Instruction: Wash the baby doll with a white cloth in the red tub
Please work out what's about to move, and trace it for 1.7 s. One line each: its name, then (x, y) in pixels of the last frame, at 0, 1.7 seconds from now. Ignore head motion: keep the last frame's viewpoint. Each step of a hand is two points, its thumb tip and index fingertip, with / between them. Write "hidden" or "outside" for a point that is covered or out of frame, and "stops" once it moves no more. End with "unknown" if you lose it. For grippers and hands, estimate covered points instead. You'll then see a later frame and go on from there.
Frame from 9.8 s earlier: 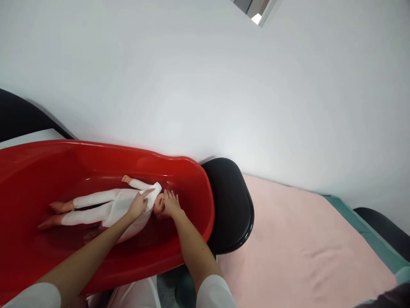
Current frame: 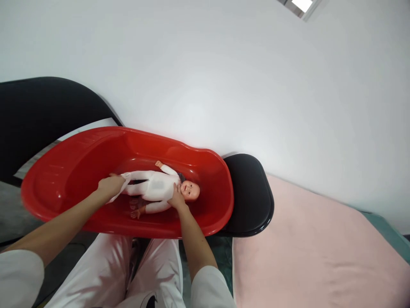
baby doll in white outfit: (157, 186) (156, 197)
right hand: (168, 202)/(175, 183) (169, 214)/(171, 211)

